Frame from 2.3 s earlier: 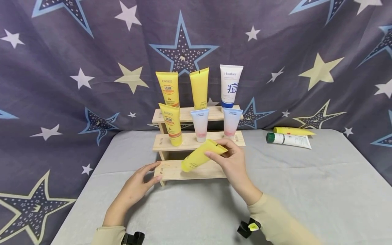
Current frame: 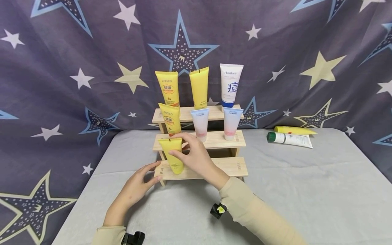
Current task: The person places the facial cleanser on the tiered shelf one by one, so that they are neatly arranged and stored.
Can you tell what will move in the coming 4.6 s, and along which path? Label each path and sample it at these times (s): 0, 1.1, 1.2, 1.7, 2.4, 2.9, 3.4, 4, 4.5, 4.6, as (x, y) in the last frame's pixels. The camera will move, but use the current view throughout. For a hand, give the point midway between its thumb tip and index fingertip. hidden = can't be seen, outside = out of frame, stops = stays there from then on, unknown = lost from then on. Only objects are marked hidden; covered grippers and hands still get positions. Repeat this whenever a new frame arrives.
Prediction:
right hand: (167, 144) (227, 154) (234, 154) (265, 153) (297, 145) (303, 139) (303, 137) stops

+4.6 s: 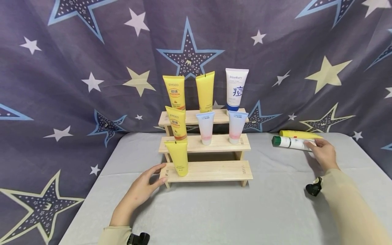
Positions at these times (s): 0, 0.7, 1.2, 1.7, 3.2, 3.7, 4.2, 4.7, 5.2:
white tube with green cap: (295, 144) (295, 144) (296, 145) (296, 148) (285, 152) (269, 154) (240, 157) (223, 158) (216, 156)
right hand: (306, 140) (306, 140) (305, 143) (302, 148) (288, 138) (271, 141) (241, 145) (222, 145) (212, 144)

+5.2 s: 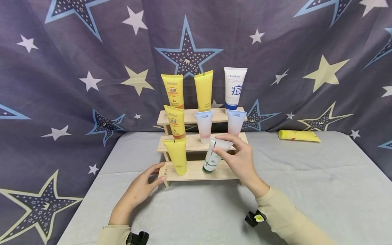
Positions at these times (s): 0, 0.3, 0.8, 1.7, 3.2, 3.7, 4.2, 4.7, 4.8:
white tube with green cap: (215, 155) (213, 155) (210, 155) stops
right hand: (211, 143) (209, 141) (204, 140) (210, 143) (294, 132) (303, 129) (302, 134) (300, 135) (300, 136)

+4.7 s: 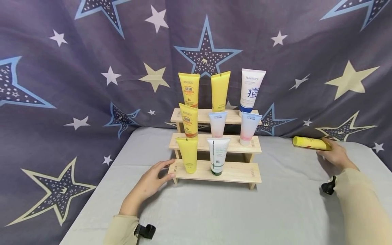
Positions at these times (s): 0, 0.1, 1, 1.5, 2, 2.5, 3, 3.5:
yellow tube with red band: (312, 143) (311, 143) (310, 147) (315, 151) (318, 159) (308, 164) (286, 165) hidden
right hand: (317, 143) (316, 144) (314, 152) (319, 151) (320, 155) (308, 157) (285, 157) unknown

